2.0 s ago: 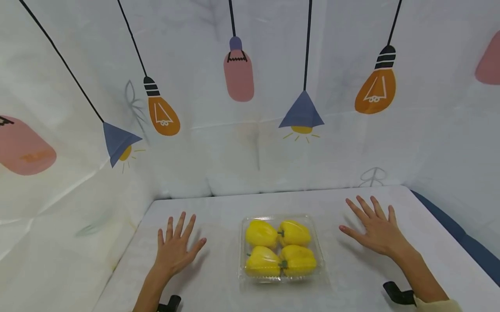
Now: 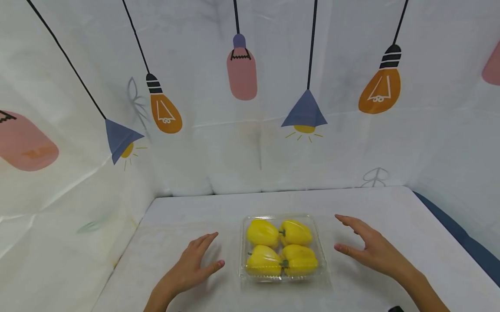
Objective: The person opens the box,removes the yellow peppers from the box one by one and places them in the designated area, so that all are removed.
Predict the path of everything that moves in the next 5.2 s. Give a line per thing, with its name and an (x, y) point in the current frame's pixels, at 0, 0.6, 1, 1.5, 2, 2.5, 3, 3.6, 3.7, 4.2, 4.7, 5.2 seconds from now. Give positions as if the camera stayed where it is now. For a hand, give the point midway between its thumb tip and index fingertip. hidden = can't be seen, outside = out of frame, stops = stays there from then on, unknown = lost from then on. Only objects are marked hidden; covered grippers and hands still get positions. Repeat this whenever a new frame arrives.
left hand: (220, 251) (229, 258) (233, 264) (237, 269) (239, 269) stops
right hand: (340, 235) (334, 244) (330, 250) (326, 257) (324, 260) stops

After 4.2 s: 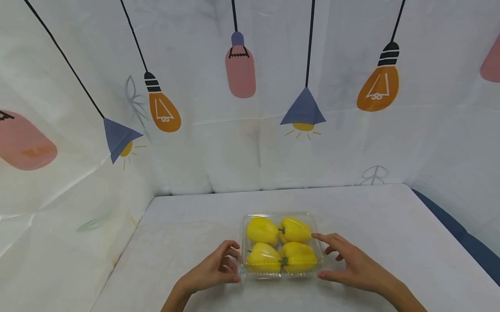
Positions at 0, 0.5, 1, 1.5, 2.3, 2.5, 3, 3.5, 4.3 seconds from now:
right hand: (319, 258) (320, 256) (320, 255) (319, 255) (325, 262) (327, 267) (329, 278) (329, 274) (328, 269)

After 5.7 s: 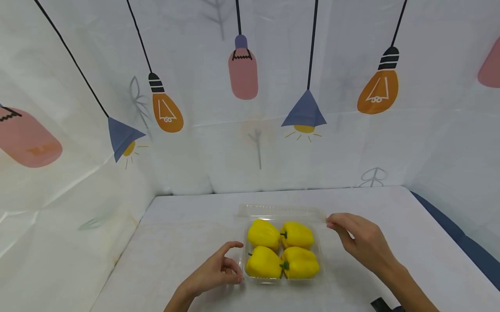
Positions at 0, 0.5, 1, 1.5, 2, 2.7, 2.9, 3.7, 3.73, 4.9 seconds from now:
clear plastic clamshell box: (282, 243) (283, 239) (282, 232) (281, 230) (281, 228) (280, 232) (280, 233) stops
right hand: (333, 229) (329, 211) (325, 203) (314, 211) (310, 209) (308, 214) (308, 215) (309, 218) (309, 218) (317, 240)

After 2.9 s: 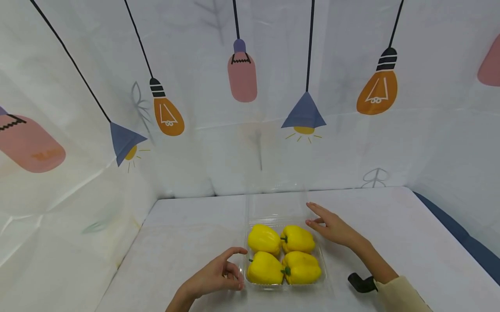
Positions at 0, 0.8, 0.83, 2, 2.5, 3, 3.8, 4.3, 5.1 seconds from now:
left hand: (245, 272) (245, 272) (245, 272) (246, 272) (245, 272) (245, 272) (245, 273) (245, 267) (257, 266)
right hand: (309, 216) (310, 219) (310, 219) (318, 242) (321, 248) (321, 251) (321, 253) unknown

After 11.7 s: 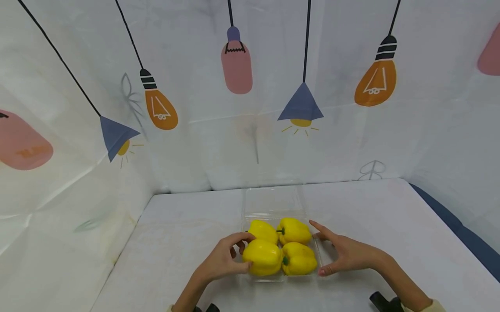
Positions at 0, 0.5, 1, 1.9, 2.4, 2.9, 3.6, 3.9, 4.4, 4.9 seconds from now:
yellow bell pepper: (263, 257) (257, 254) (243, 244) (221, 232) stops
left hand: (254, 255) (249, 251) (235, 244) (214, 234) (210, 234) (211, 234) (210, 230) stops

